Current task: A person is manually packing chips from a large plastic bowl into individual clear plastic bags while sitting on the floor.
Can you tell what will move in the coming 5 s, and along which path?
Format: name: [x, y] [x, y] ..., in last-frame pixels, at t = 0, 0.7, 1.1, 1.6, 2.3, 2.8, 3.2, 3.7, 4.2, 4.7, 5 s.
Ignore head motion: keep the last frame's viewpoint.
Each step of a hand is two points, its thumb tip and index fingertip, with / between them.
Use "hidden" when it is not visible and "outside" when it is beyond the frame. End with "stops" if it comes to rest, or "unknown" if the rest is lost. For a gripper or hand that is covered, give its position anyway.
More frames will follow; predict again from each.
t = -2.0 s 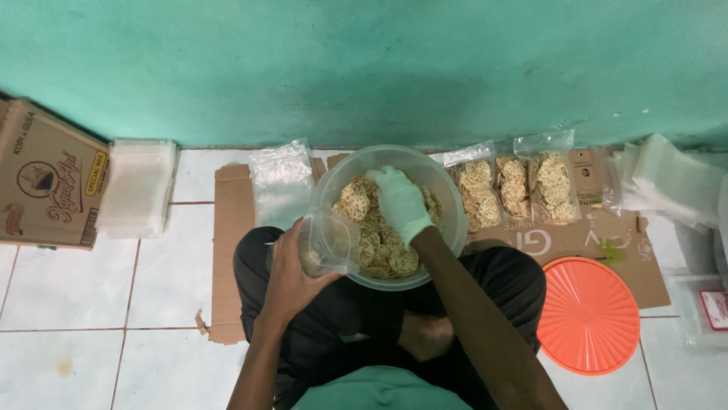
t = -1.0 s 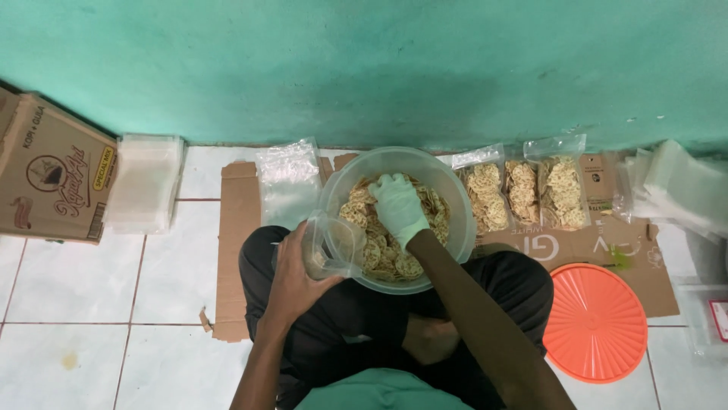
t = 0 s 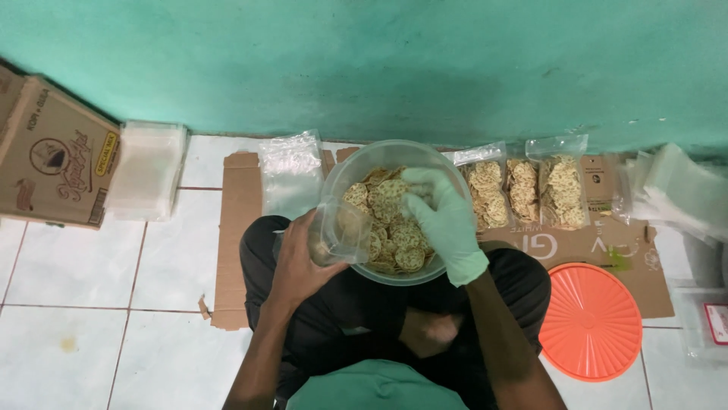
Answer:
handful of round chips: hidden hidden hidden hidden [380, 206] [325, 248] [323, 258] hidden hidden hidden hidden
right hand: [408, 196]/[410, 178] [393, 188]/[383, 177] [390, 211]/[387, 201] [386, 220]/[385, 196] [397, 211]/[388, 193] [341, 232]/[326, 235] [333, 242]/[325, 231] [390, 214]/[383, 206] [396, 194]/[385, 200] [399, 207]/[376, 195] [394, 221]/[380, 211]

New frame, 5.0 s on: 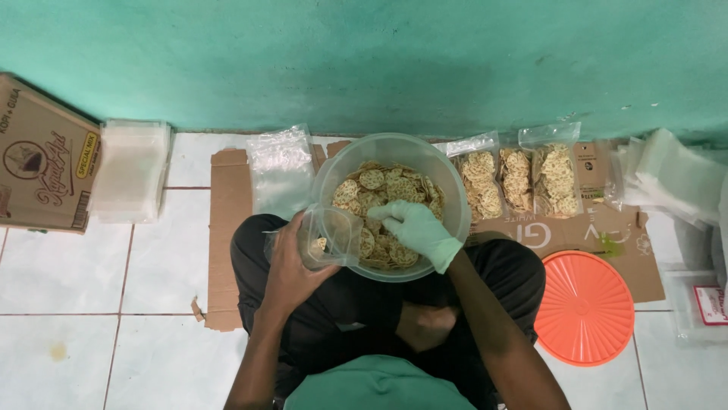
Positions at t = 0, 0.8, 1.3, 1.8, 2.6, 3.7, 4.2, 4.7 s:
handful of round chips: hidden hidden [384, 218] [347, 233] [318, 251] [329, 254] hidden hidden
right hand: [387, 220]/[372, 210] [393, 237]/[383, 216] [394, 221]/[387, 215] [370, 243]/[356, 220] [318, 249]/[320, 238] [320, 233]/[311, 223] [392, 189]/[381, 167] [382, 193]/[366, 168]

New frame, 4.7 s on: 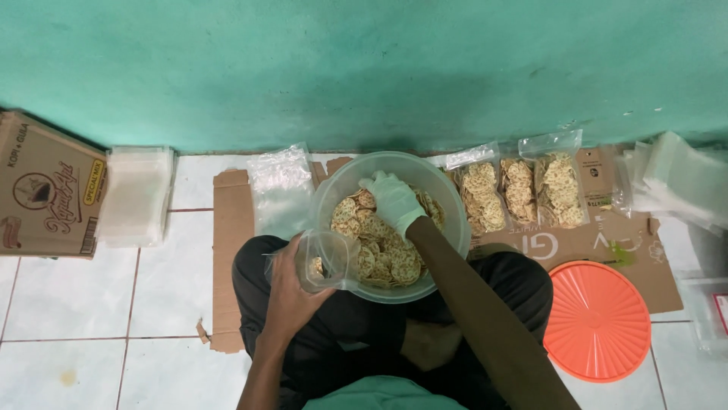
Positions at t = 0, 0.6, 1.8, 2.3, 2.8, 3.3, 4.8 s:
clear plastic bag: [324, 260] [324, 259] [333, 257] [332, 267] [332, 280] [329, 267] [327, 260]
handful of round chips: hidden hidden [371, 254] [332, 287] hidden hidden hidden
left hand: [337, 288]/[302, 236] [337, 288]/[300, 235] [352, 287]/[312, 239] [364, 296]/[318, 235] [363, 306]/[328, 247] [343, 292]/[307, 238] [350, 291]/[305, 231]
right hand: [381, 209]/[364, 185] [373, 191]/[368, 188] [381, 245]/[375, 230] [337, 288]/[331, 271] [314, 287]/[308, 281] [415, 233]/[398, 219] [357, 254]/[344, 244]

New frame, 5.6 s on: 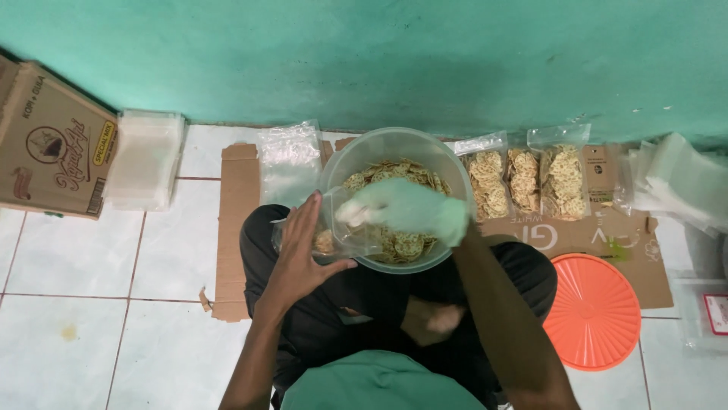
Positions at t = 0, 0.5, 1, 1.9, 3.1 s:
clear plastic bag: [339, 227] [343, 223] [344, 221] [352, 210] [345, 206]
handful of round chips: hidden hidden hidden [407, 199] [356, 209]
left hand: [357, 262]/[320, 194] [354, 259]/[320, 193] [361, 252]/[318, 188] [361, 236]/[325, 170] [358, 235]/[332, 167]
right hand: [354, 224]/[345, 221] [406, 225]/[392, 193] [407, 210]/[409, 201] [412, 204]/[406, 186] [370, 200]/[356, 194]

